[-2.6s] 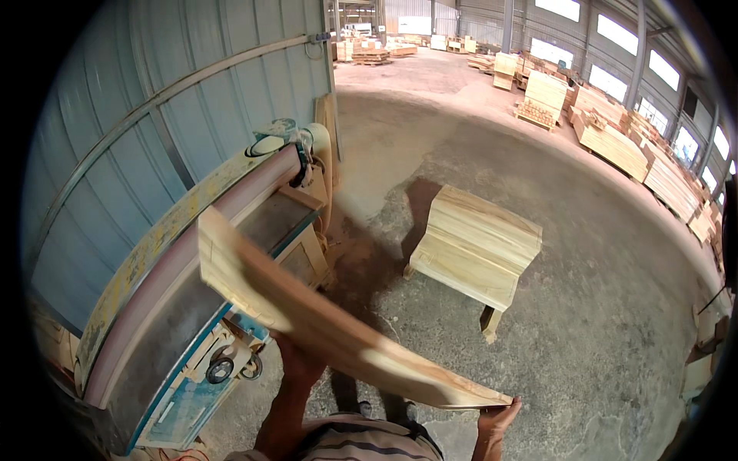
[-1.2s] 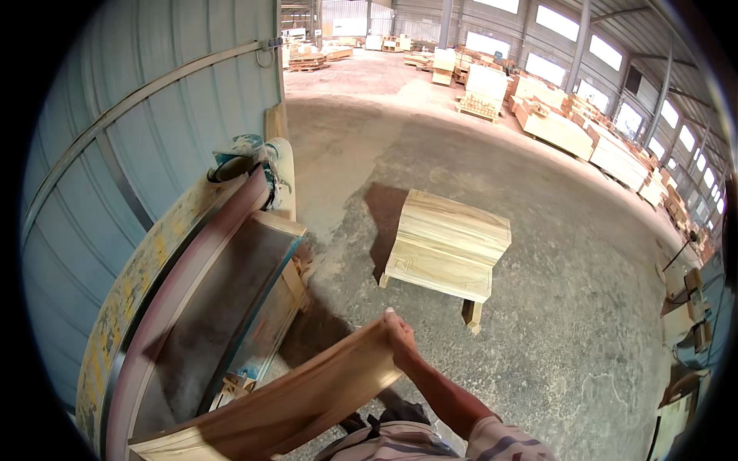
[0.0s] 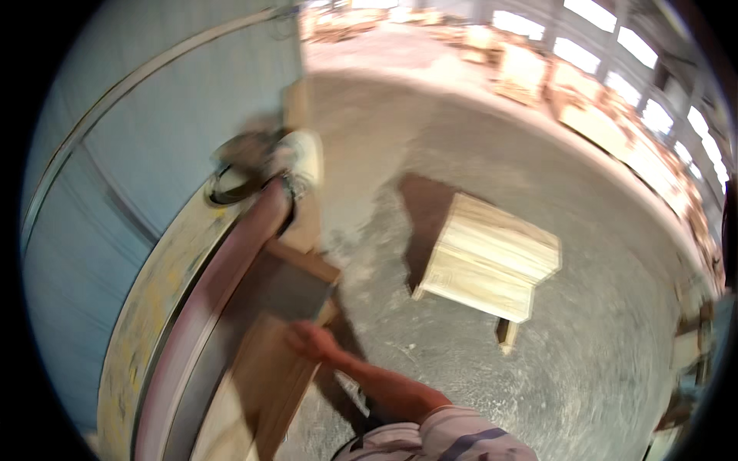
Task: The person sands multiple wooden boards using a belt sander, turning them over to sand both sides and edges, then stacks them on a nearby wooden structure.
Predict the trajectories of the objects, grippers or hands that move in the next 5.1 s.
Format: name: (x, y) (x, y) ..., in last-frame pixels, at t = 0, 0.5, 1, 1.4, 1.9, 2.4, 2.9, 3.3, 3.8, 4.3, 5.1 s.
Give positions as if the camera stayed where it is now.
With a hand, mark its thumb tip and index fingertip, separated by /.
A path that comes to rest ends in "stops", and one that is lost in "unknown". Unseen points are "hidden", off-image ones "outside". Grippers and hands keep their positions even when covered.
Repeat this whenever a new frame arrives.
long wooden board with carved corner motif: (248, 415) (241, 408) (241, 413) (233, 404) (224, 395) (222, 394) (218, 408) (225, 393) (226, 392) (228, 396) (217, 411)
left hand: outside (247, 458)/(259, 452) outside outside outside outside outside outside outside outside outside
right hand: (289, 340)/(294, 326) (298, 313)/(300, 309) (308, 314)/(312, 309) (295, 310)/(301, 308) (286, 301)/(290, 303) (279, 316)/(286, 312) (265, 338)/(266, 335) (291, 283)/(296, 286) (285, 298)/(290, 304) (289, 297)/(288, 302) (270, 325)/(272, 328)

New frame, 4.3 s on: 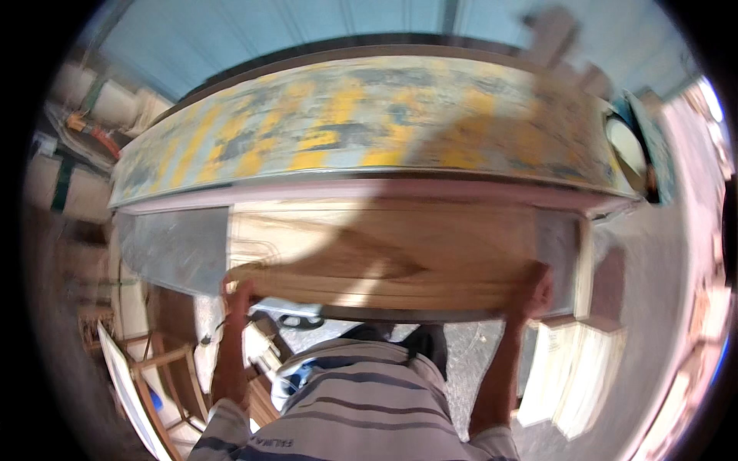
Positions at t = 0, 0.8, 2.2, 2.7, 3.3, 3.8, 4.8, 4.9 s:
long wooden board with carved corner motif: (382, 254) (350, 252) (383, 277) (319, 287) (292, 311) (356, 302) (329, 293) (337, 291)
left hand: (248, 278)/(233, 274) (229, 268)/(217, 264) (193, 251)/(201, 238) (198, 256)/(206, 245) (180, 268)/(184, 255) (174, 260)/(183, 247) (166, 276)/(180, 254) (168, 275)/(182, 253)
right hand: (544, 271)/(535, 268) (514, 276)/(504, 271) (558, 288)/(550, 271) (588, 296)/(590, 274) (569, 319)/(595, 301) (409, 343)/(415, 326) (523, 305)/(533, 286) (524, 304)/(532, 286)

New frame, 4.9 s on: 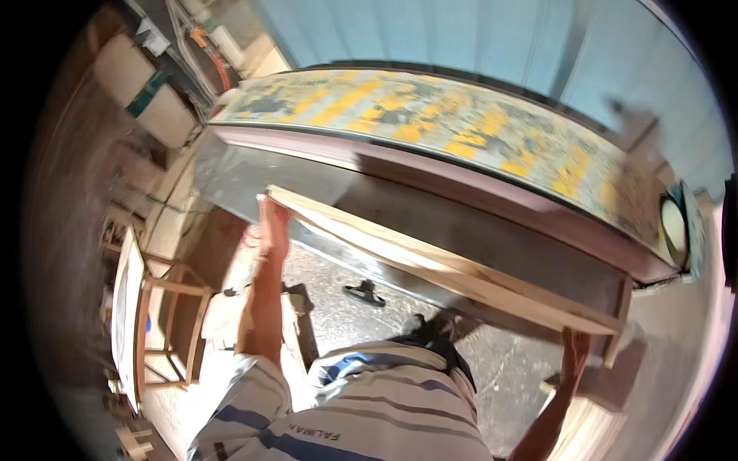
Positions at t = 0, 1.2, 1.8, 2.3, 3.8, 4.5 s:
long wooden board with carved corner motif: (429, 263) (461, 269) (464, 269) (474, 253) (466, 251) (477, 254)
left hand: (258, 199)/(276, 189) (339, 203)/(331, 205) (327, 255)/(317, 249) (341, 238)/(327, 231) (311, 230)/(302, 224) (348, 244)/(331, 237)
right hand: (569, 326)/(577, 314) (576, 317)/(581, 324) (585, 319)/(589, 317) (599, 306)/(590, 304) (572, 300)/(570, 301) (608, 311)/(601, 309)

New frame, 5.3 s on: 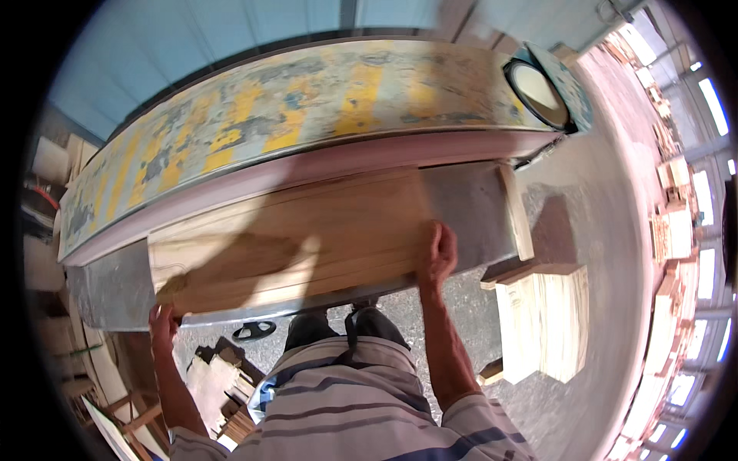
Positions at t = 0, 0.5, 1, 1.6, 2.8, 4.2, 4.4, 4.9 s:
long wooden board with carved corner motif: (288, 244) (291, 292) (319, 271) (315, 266) (348, 264) (317, 256) (315, 251) (316, 239)
left hand: (167, 306)/(163, 305) (160, 329)/(169, 324) (132, 298)/(139, 288) (146, 292)/(154, 280) (117, 303)/(123, 291) (207, 315)/(198, 317) (206, 307)/(196, 311) (204, 294)/(191, 299)
right hand: (435, 230)/(435, 226) (423, 249)/(432, 239) (501, 241)/(495, 228) (506, 221)/(510, 206) (534, 222)/(516, 211) (486, 229)/(486, 224) (486, 220)/(485, 215) (491, 211)/(484, 209)

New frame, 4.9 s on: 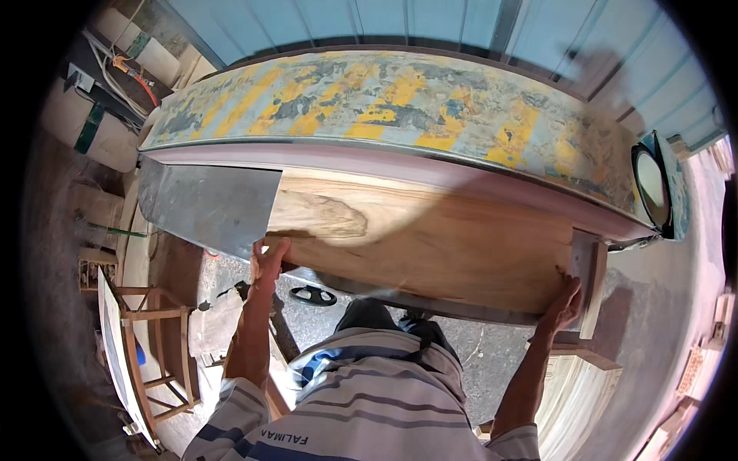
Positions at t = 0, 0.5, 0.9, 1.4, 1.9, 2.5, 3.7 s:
long wooden board with carved corner motif: (422, 240) (398, 233) (389, 235) (409, 236) (423, 241) (406, 236) (376, 278)
left hand: (288, 241)/(269, 239) (249, 232)/(241, 230) (258, 234)/(250, 234) (273, 238)/(260, 235) (273, 237)/(259, 233) (264, 237)/(259, 234) (225, 247)/(225, 246)
right hand: (578, 282)/(572, 277) (537, 278)/(531, 272) (547, 277)/(536, 270) (567, 281)/(555, 273) (572, 283)/(558, 280) (559, 289)/(551, 280) (510, 305)/(517, 301)

